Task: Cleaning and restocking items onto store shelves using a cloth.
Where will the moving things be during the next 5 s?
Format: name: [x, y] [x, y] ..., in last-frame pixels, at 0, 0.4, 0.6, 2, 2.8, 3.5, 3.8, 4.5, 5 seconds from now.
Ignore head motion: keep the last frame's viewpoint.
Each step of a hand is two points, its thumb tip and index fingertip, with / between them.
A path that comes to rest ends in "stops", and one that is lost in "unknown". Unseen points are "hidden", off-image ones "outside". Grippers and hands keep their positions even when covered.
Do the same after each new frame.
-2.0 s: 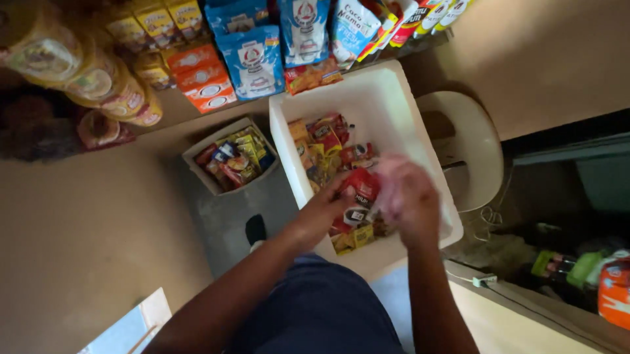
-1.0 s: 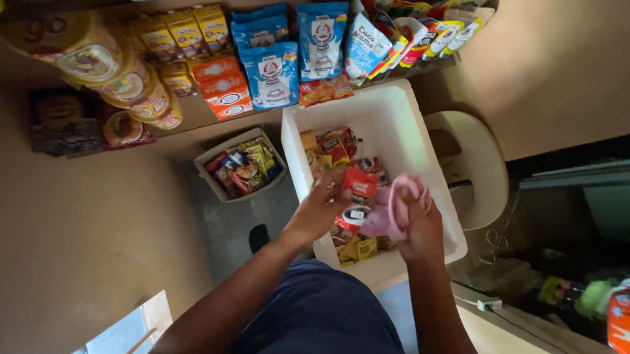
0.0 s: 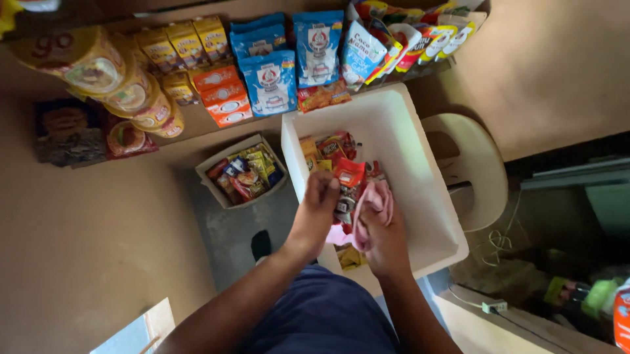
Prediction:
pink cloth: [372, 209] [365, 210] [375, 203] outside outside outside [372, 104] [379, 211] [384, 189]
red coffee sachet: [346, 192] [339, 189] [348, 186] outside outside outside hidden hidden hidden
left hand: [336, 183]/[337, 183] [328, 182]/[326, 179] [340, 185]/[333, 181] outside outside outside [341, 85]/[350, 61] [359, 218]/[353, 214] [362, 206]/[353, 194]
right hand: [364, 207]/[365, 189] [355, 208]/[361, 195] [367, 197]/[368, 189] outside outside outside [371, 104]/[367, 73] [369, 212]/[370, 204] [376, 199]/[378, 195]

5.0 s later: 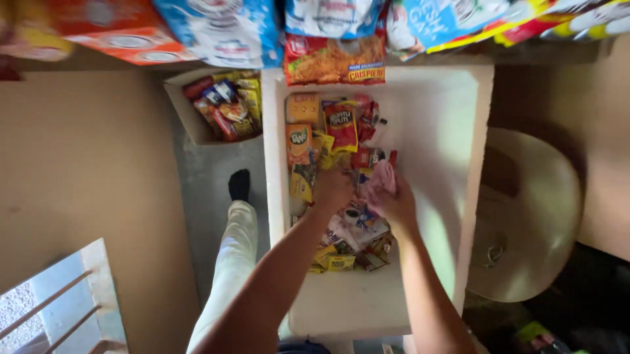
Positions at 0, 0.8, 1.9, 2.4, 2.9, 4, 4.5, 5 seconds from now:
pink cloth: [379, 185] [352, 251] [305, 270] [291, 270] [266, 239] [245, 247] hidden hidden
red coffee sachet: [351, 187] [311, 233] [280, 210] [258, 208] [270, 192] [153, 148] hidden hidden
left hand: [348, 185]/[344, 164] [310, 242]/[318, 204] [277, 209]/[304, 177] [259, 208]/[290, 179] [282, 216]/[263, 150] [162, 215]/[111, 87] unknown
right hand: [362, 194]/[369, 188] [344, 247]/[347, 215] [309, 279]/[336, 245] [289, 287]/[305, 244] [275, 249]/[297, 188] [239, 242]/[272, 178] unknown

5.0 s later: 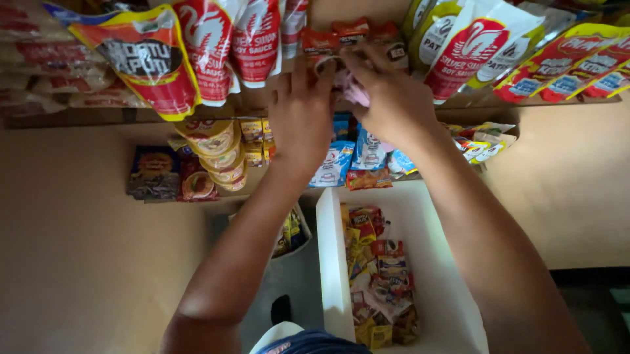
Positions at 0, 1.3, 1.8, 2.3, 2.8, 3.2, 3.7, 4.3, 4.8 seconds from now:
pink cloth: [354, 88] [364, 89] [389, 113] [404, 263] [390, 310] [392, 293] [394, 261] [377, 267] [375, 276]
red coffee sachet: hidden hidden hidden hidden hidden [379, 298] [375, 279] [362, 269] [351, 259]
left hand: [330, 92]/[329, 60] [334, 76]/[338, 42] [357, 90]/[359, 58] [375, 258]/[381, 241] [378, 305]/[372, 299] [388, 310]/[365, 297] [375, 274]/[369, 274] [372, 274]/[374, 267] [355, 261]/[351, 252]
right hand: [353, 107]/[345, 51] [370, 103]/[360, 65] [392, 127]/[388, 85] [402, 260]/[401, 243] [374, 300]/[382, 299] [385, 305]/[382, 299] [392, 263]/[387, 256] [374, 265]/[367, 258] [375, 270]/[371, 257]

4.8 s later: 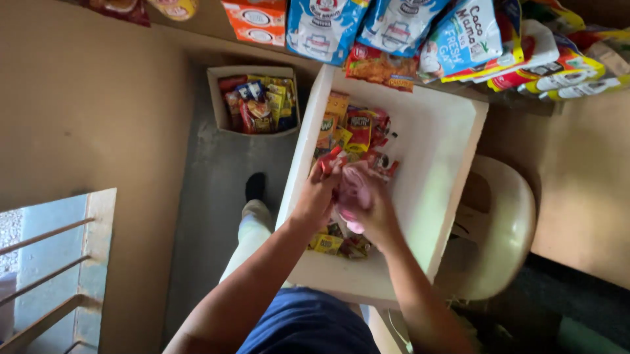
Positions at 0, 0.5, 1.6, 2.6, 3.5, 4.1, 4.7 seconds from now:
pink cloth: [352, 196] [393, 230] outside outside [405, 196] [375, 176] [372, 217]
red coffee sachet: [333, 165] [370, 160] hidden hidden hidden hidden hidden
red coffee sachet: [383, 164] [383, 164] [383, 164] [383, 164] [383, 164] [383, 164] [383, 185]
left hand: [336, 169]/[337, 156] [360, 152]/[351, 139] unknown
right hand: [355, 190]/[358, 171] [398, 200]/[400, 185] unknown

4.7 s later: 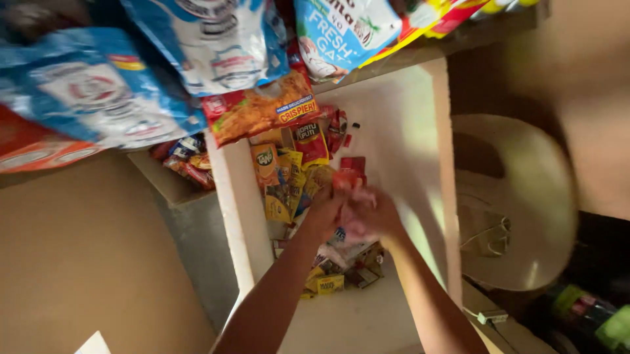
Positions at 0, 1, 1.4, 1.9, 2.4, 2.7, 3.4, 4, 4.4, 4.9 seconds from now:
pink cloth: [359, 212] [316, 263] [342, 308] [343, 256] [281, 312] [273, 322] [208, 295] [245, 306] [281, 295] [306, 270]
red coffee sachet: [346, 185] [248, 339] outside outside [158, 353] [154, 348] [163, 275] [184, 300] [181, 280] [186, 279]
left hand: [345, 191]/[343, 184] [286, 245]/[293, 216] [281, 222]/[308, 213] [266, 250]/[285, 233] [182, 219]/[224, 202] [225, 232]/[247, 211] [222, 215]/[242, 182] [226, 226]/[243, 202] [197, 208]/[215, 177] [207, 231]/[203, 184]
right hand: [356, 201]/[358, 188] [294, 269]/[299, 240] [344, 296]/[327, 264] [315, 260]/[330, 229] [263, 313]/[268, 283] [243, 324]/[280, 262] [209, 308]/[184, 279] [241, 318]/[230, 282] [268, 317]/[256, 256] [278, 257]/[293, 227]

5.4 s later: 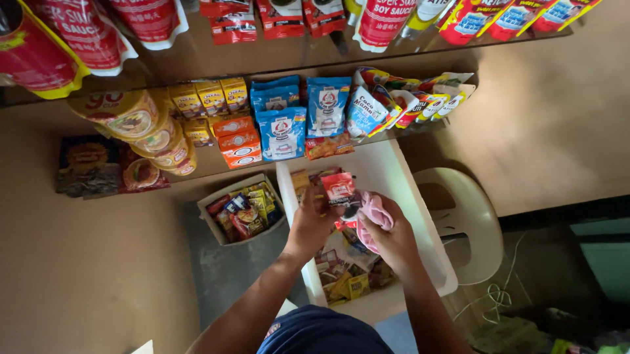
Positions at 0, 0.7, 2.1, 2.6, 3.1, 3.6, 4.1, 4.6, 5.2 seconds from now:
pink cloth: [374, 218] [386, 96] outside outside [398, 156] [395, 221] [350, 198] [378, 199] [363, 192]
red coffee sachet: [343, 199] [342, 66] outside outside hidden hidden hidden hidden hidden
dark red sachet: [352, 177] [352, 177] [352, 177] [352, 177] [352, 177] [352, 177] [359, 184] [367, 192] hidden
left hand: [341, 208]/[329, 190] [328, 113]/[318, 80] outside outside [364, 153]/[367, 139] [348, 221]/[348, 218] [348, 217]/[344, 208] [358, 204]/[357, 207] [370, 217]/[364, 207]
right hand: [361, 218]/[369, 197] [366, 91]/[379, 56] outside outside [390, 159]/[391, 139] [389, 214]/[388, 209] [345, 201]/[354, 199] [373, 198]/[373, 193] [364, 203]/[357, 195]

